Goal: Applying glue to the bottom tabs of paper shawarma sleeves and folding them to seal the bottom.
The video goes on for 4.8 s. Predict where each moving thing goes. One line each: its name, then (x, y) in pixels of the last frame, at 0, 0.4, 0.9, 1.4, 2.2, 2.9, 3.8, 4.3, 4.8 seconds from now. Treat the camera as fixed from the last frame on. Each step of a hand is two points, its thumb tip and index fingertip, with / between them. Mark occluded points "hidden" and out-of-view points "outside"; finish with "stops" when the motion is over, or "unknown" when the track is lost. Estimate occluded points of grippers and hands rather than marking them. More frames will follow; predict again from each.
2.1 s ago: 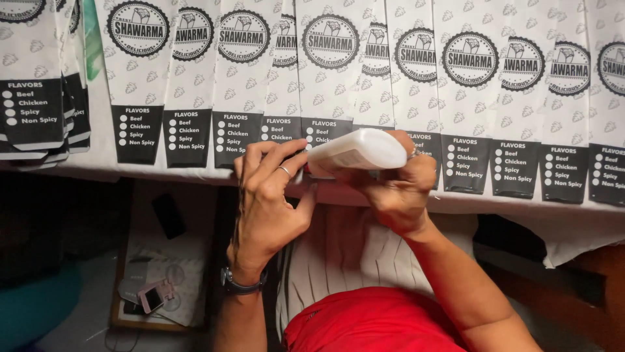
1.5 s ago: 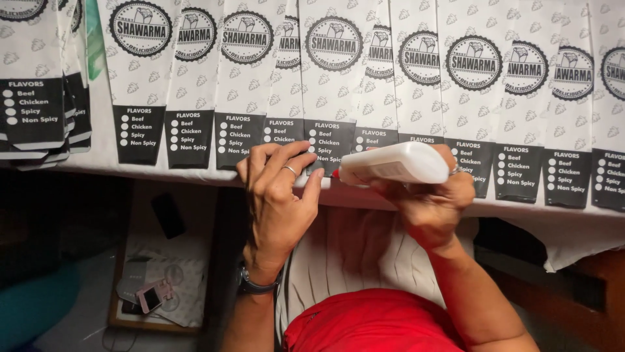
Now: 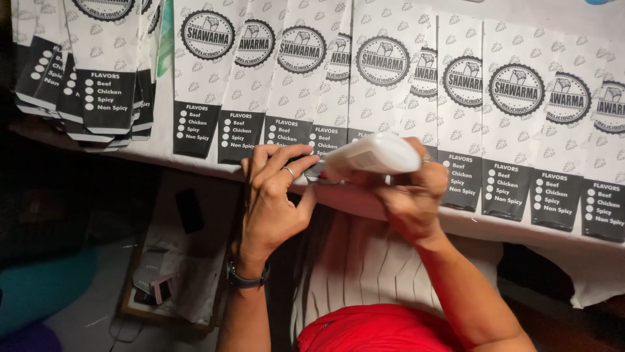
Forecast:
white glue bottle with red tip: (369, 157) (388, 163) (402, 164) (347, 146) (353, 144) (364, 145) (291, 127) (253, 132) (283, 132)
left hand: (313, 183)/(317, 166) (317, 172)/(318, 163) (300, 165)/(317, 161) (276, 164)/(272, 155) (276, 167)/(271, 154) (250, 155)/(266, 148) (223, 154)/(223, 151) (224, 172)/(220, 163) (228, 159)/(224, 152)
right hand: (365, 170)/(377, 158) (380, 182)/(402, 164) (390, 176)/(415, 160) (344, 163)/(364, 146) (341, 159)/(361, 144) (355, 161)/(375, 144) (283, 141)/(304, 121) (250, 150)/(262, 138) (281, 147)/(297, 132)

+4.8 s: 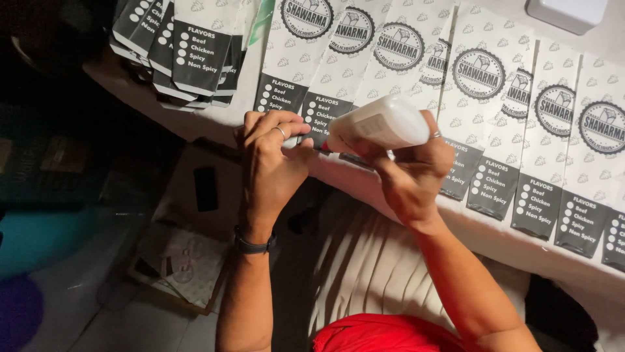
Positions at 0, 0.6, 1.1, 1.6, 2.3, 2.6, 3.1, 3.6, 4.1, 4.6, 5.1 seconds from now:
white glue bottle with red tip: (377, 125) (403, 128) (339, 105) (278, 83) (312, 98) (285, 90) (406, 90) outside outside outside outside
left hand: (307, 142)/(308, 135) (283, 133)/(308, 131) (258, 126)/(264, 117) (247, 138)/(260, 123) (259, 124)/(262, 118) (235, 128)/(255, 126) (239, 120)/(261, 113) (290, 204)/(288, 204) (389, 232)/(362, 253) outside outside
right hand: (370, 140)/(393, 128) (392, 139)/(421, 123) (321, 126)/(350, 106) (260, 107)/(291, 94) (297, 118)/(321, 94) (271, 110)/(293, 98) (405, 87)/(411, 86) outside outside outside outside

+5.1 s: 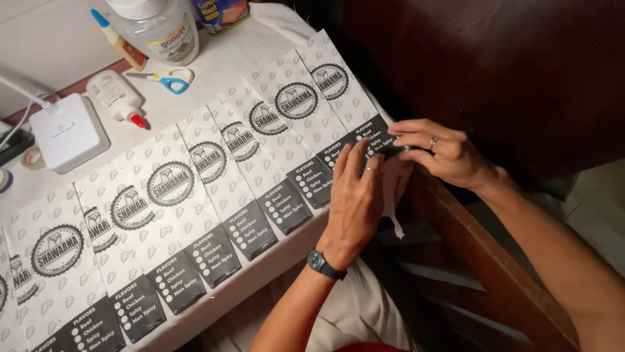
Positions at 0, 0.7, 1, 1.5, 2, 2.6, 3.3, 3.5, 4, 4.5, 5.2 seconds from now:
left hand: (380, 165)/(376, 160) (382, 163)/(377, 166) (375, 160)/(371, 161) (370, 161)/(370, 158) (407, 173)/(382, 155) (355, 186)/(348, 182) (347, 183)/(341, 185) (346, 181)/(341, 181) (357, 179)/(346, 176) (324, 212)/(318, 199) (328, 217)/(322, 211)
right hand: (397, 153)/(390, 140) (396, 147)/(394, 147) (388, 144)/(399, 144) (384, 141)/(392, 129) (392, 138)/(392, 132) (367, 175)/(362, 169) (362, 168)/(376, 170) (351, 165)/(361, 158) (361, 161)/(361, 163) (339, 198)/(331, 190) (350, 201)/(341, 201)

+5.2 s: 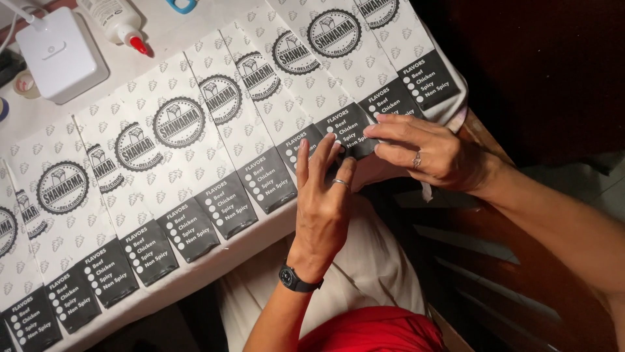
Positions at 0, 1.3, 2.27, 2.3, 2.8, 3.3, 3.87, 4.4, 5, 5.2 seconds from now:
left hand: (356, 168)/(349, 162) (344, 155)/(333, 155) (339, 180)/(337, 169) (334, 189)/(332, 177) (312, 186)/(306, 181) (310, 188)/(306, 186) (309, 176)/(296, 183) (303, 177)/(298, 174) (303, 206)/(307, 193) (273, 218)/(260, 204)
right hand: (384, 152)/(373, 152) (347, 137)/(362, 121) (367, 128)/(360, 127) (366, 128)/(361, 126) (334, 175)/(327, 166) (342, 172)/(331, 172) (324, 160)/(339, 166) (318, 158)/(327, 156) (335, 155)/(323, 156) (284, 203)/(278, 194)

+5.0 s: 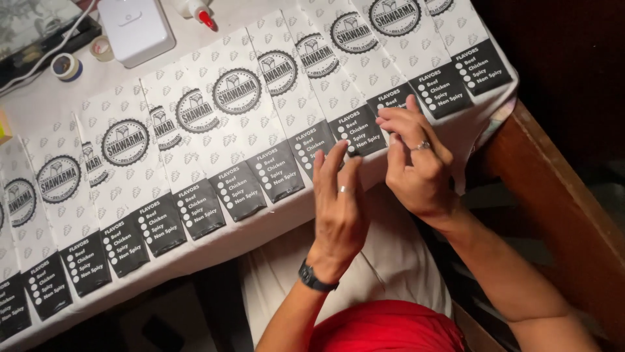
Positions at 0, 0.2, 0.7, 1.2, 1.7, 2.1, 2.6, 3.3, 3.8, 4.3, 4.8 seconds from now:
left hand: (354, 174)/(359, 161) (324, 183)/(312, 169) (317, 181)/(314, 182) (314, 175)/(302, 174) (323, 165)/(311, 164) (308, 204)/(311, 190) (278, 206)/(275, 202) (279, 193)/(263, 189) (287, 185)/(270, 182) (240, 226)/(225, 216) (234, 226)/(239, 223)
right hand: (391, 124)/(380, 124) (335, 169)/(332, 158) (339, 167)/(338, 166) (321, 159)/(332, 153) (331, 155)/(332, 156) (341, 156)/(329, 160) (301, 194)/(296, 191) (281, 179)/(288, 173) (290, 178)/(285, 179) (265, 208)/(252, 206) (258, 216)/(254, 219)

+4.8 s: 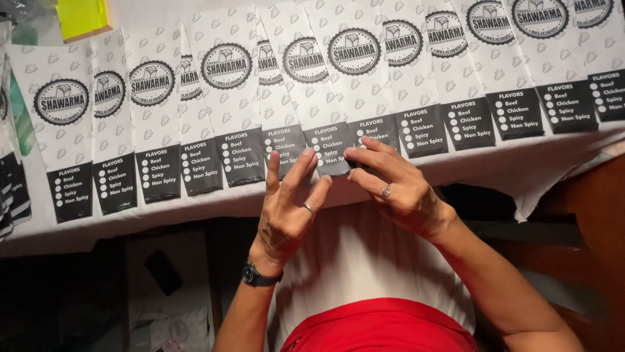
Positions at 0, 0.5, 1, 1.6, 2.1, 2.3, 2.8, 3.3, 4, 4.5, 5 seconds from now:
left hand: (319, 179)/(328, 177) (328, 173)/(321, 169) (336, 160)/(318, 165) (313, 158)/(313, 158) (312, 156)/(309, 151) (324, 156)/(312, 148) (314, 175)/(323, 163) (285, 183)/(277, 168) (273, 178)/(270, 180) (286, 168)/(268, 172) (262, 168)/(261, 167)
right hand: (353, 174)/(346, 176) (349, 166)/(351, 164) (342, 157)/(354, 160) (346, 152)/(345, 148) (347, 155)/(344, 152) (345, 154)/(342, 152) (342, 159)/(334, 159) (300, 174)/(291, 167) (299, 170)/(305, 172) (299, 166)/(302, 168) (301, 167)/(303, 163)

